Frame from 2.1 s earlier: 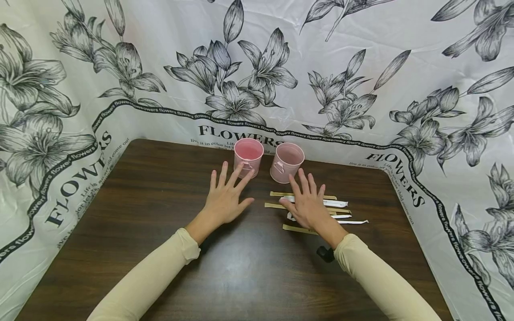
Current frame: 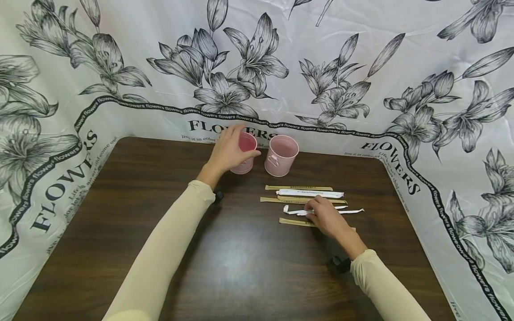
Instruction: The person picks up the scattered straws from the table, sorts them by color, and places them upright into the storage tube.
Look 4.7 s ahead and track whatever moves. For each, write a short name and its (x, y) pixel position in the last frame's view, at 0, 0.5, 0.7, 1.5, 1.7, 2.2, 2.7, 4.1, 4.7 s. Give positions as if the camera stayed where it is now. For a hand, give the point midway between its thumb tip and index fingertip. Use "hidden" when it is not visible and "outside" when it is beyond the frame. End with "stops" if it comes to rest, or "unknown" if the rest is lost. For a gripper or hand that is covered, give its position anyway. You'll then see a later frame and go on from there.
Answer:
white paper-wrapped straw: (316, 210) (317, 211) (317, 211) (312, 191) (312, 176) (308, 143) (278, 132) (257, 147) (257, 147)
right hand: (301, 215) (302, 213) (302, 213) (301, 192) (304, 179) (306, 139) (277, 127) (288, 181) (303, 209)

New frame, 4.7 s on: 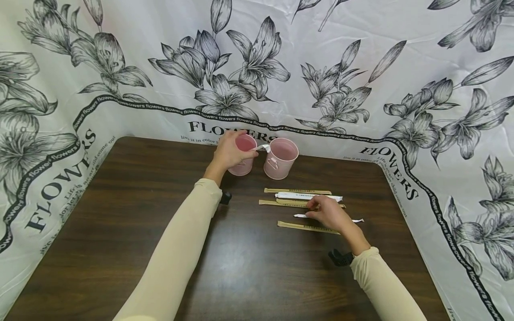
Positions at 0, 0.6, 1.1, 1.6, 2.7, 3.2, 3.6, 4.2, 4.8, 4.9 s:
white paper-wrapped straw: (328, 218) (329, 220) (316, 201) (317, 175) (270, 135) (263, 138) (260, 141) stops
right hand: (302, 212) (300, 218) (302, 201) (320, 160) (279, 125) (267, 128) (279, 134) (285, 180) (290, 197) (290, 197)

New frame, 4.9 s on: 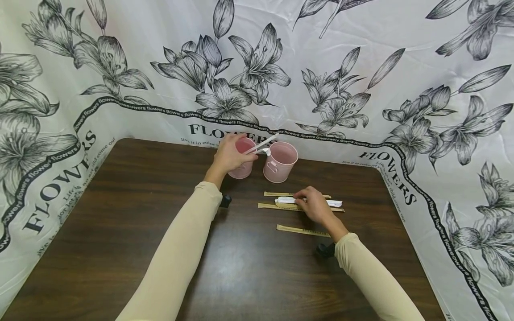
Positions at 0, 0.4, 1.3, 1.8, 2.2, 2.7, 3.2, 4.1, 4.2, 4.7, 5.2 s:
white paper-wrapped straw: (308, 202) (309, 201) (309, 199) (310, 181) (308, 160) (288, 137) (267, 141) (260, 146) stops
right hand: (289, 201) (290, 202) (290, 198) (300, 176) (315, 152) (297, 132) (268, 135) (281, 169) (282, 179) (289, 200) (287, 202)

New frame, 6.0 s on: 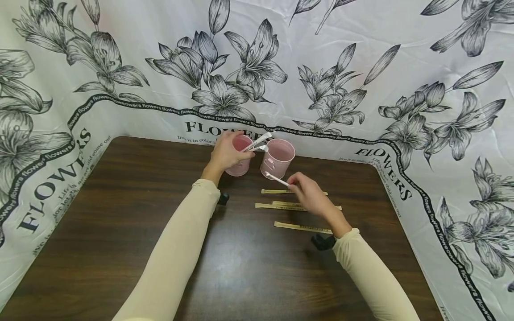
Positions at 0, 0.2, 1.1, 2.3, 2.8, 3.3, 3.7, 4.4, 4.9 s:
white paper-wrapped straw: (292, 186) (293, 175) (285, 136) (261, 141) (255, 143) stops
left hand: (243, 143) (243, 142) (243, 142) (243, 142) (243, 143) (243, 143) (247, 142) (287, 172) (285, 149)
right hand: (283, 184) (285, 175) (284, 133) (257, 132) (280, 156) (287, 219) (288, 230) stops

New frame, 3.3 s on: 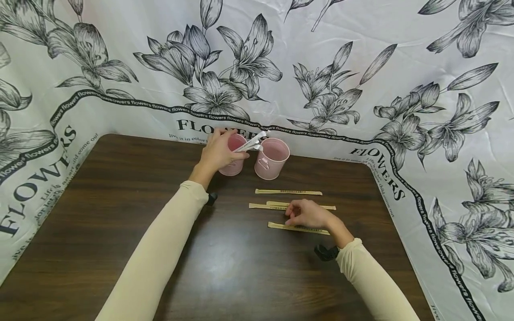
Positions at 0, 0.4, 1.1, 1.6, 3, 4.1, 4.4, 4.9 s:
brown paper-wrapped straw: (305, 229) (306, 228) (309, 230) (309, 228) (309, 222) (331, 151) (314, 146) (300, 155)
left hand: (237, 142) (241, 141) (281, 172) (279, 149) stops
right hand: (282, 220) (282, 231) (283, 230) (283, 230) (291, 219) (343, 143) (321, 137) (309, 139)

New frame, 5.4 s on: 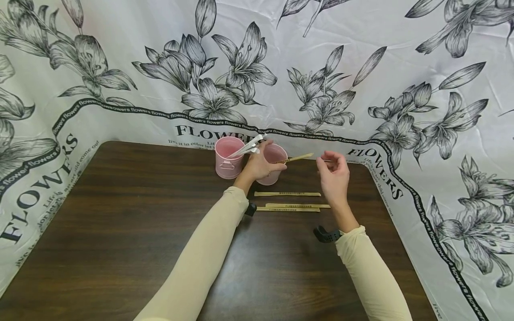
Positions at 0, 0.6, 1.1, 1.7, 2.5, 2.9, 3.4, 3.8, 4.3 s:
brown paper-wrapped straw: (284, 210) (284, 210) (285, 211) (286, 212) (307, 180) (324, 162) (308, 147) (300, 148) (293, 157)
brown paper-wrapped straw: (300, 205) (300, 205) (300, 205) (300, 209) (285, 205) stops
right hand: (317, 156) (280, 203) (276, 211) (276, 213) (300, 180) (334, 156) (319, 140) (306, 141) (312, 147)

